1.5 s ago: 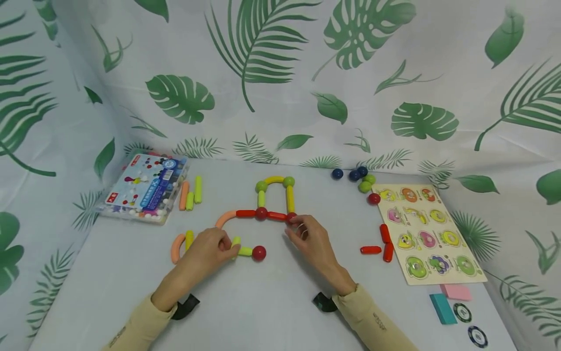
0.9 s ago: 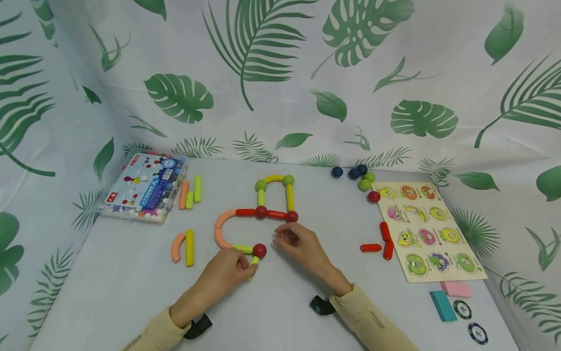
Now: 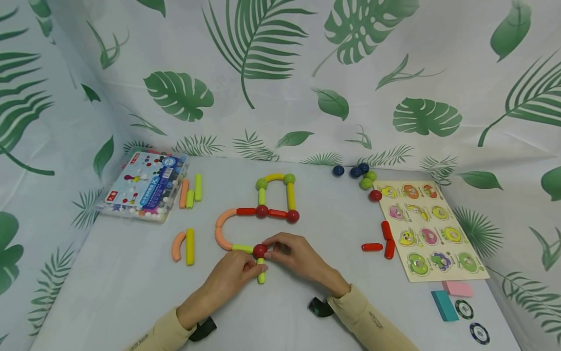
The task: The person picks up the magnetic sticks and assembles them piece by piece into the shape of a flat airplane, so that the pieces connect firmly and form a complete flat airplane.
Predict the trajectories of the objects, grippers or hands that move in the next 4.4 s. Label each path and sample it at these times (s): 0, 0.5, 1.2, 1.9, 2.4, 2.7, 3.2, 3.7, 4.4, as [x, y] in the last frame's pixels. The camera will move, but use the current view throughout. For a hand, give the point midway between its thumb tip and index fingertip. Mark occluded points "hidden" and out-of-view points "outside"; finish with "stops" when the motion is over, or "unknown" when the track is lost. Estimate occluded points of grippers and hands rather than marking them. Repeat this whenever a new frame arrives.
red magnetic ball: [375, 196] [375, 196] [375, 196] [374, 195] [339, 205] [296, 245] [269, 287] [263, 289] [257, 288]
left hand: [270, 272] [267, 263] [263, 251] [264, 253] [265, 251] [269, 252] [272, 249] [271, 249] [266, 249]
right hand: [274, 251] [274, 252] [344, 194] [383, 192] [346, 204] [304, 244] [277, 288] [272, 290] [306, 221]

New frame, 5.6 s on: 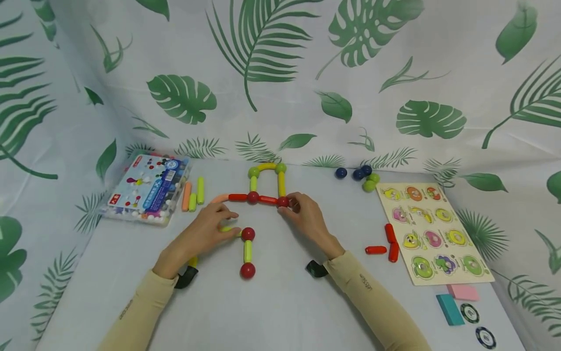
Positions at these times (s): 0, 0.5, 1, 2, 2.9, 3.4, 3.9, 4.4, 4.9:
left hand: [248, 225] [205, 218] [190, 214] [196, 209] [201, 203] [205, 203] [205, 202] [200, 215] [194, 242]

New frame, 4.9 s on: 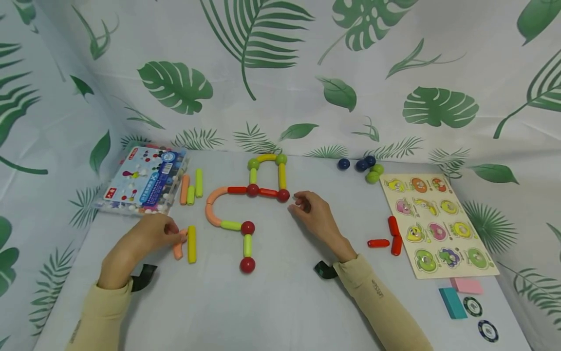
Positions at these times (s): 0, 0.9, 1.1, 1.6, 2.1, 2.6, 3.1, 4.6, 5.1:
curved peach magnetic stick: [178, 244] [235, 238] [267, 249] [274, 254] [273, 254] [273, 251] [273, 257] [270, 271] [270, 271]
left hand: [192, 238] [248, 233] [276, 245] [285, 245] [260, 250] [260, 266] [261, 266] [271, 273] [273, 275]

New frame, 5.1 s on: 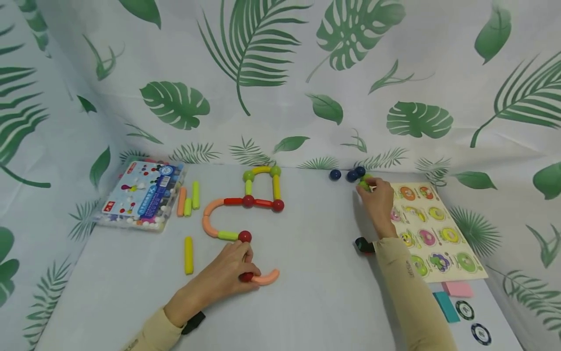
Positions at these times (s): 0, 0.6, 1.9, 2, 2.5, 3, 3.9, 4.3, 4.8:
green magnetic ball: [364, 184] [345, 193] [278, 260] [279, 261] [279, 261] [280, 262] [278, 259] [275, 264] [274, 266]
long yellow magnetic stick: [188, 255] [188, 255] [188, 255] [188, 255] [189, 254] [232, 233] [273, 237] [274, 240] [275, 241]
left hand: [268, 282] [268, 281] [264, 275] [253, 263] [199, 251] [240, 229] [278, 232] [281, 236] [283, 236]
right hand: [371, 184] [352, 193] [289, 261] [289, 261] [292, 258] [300, 254] [291, 262] [290, 267] [288, 268]

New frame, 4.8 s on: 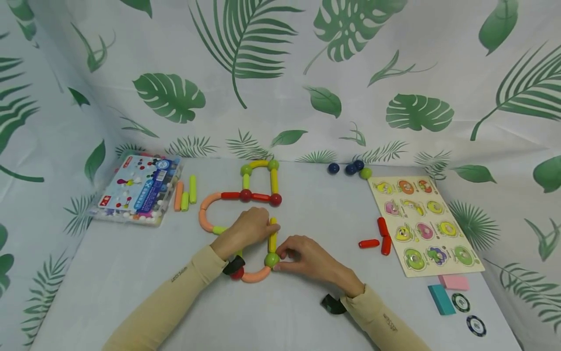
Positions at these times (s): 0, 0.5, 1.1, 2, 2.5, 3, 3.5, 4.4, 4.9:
green magnetic ball: [272, 260] [273, 261] [265, 272] stops
long yellow magnetic stick: [273, 236] [274, 237] [273, 241] [273, 241] [273, 241] [273, 241] [273, 242] [268, 248] [268, 248]
dark blue magnetic ball: [333, 169] [333, 169] [333, 169] [328, 174] [297, 202] [278, 216] stops
short lime green magnetic stick: [185, 201] [185, 201] [185, 201] [185, 201] [185, 201] [185, 201] [185, 201] [183, 199] [222, 205]
left hand: [280, 231] [281, 235] [282, 236] [281, 238] [281, 238] [280, 237] [281, 238] [195, 208] [227, 212]
right hand: [286, 263] [286, 263] [331, 194] [337, 175] [306, 202] [290, 216] stops

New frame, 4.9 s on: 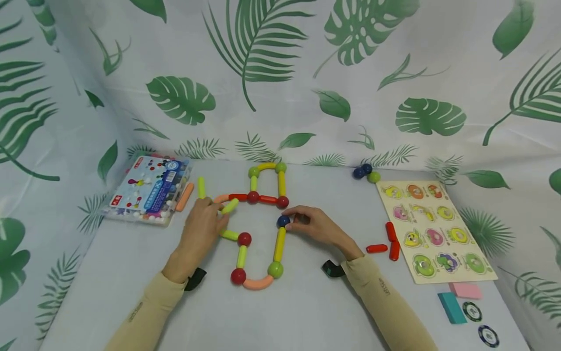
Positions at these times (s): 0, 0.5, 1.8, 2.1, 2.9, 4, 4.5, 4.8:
green magnetic ball: [275, 269] [275, 269] [275, 269] [275, 269] [278, 284] stops
long yellow magnetic stick: [280, 245] [280, 245] [280, 245] [280, 245] [279, 257] stops
dark blue magnetic ball: [283, 221] [283, 225] [279, 233] stops
short lime green magnetic stick: [230, 207] [267, 227] [263, 235] stops
left hand: [235, 213] [272, 228] [261, 238] [259, 237] [252, 270] [249, 238] [217, 198] [215, 195]
right hand: [294, 222] [294, 225] [291, 233] [290, 233] [288, 232] [294, 202] [298, 204] [302, 206]

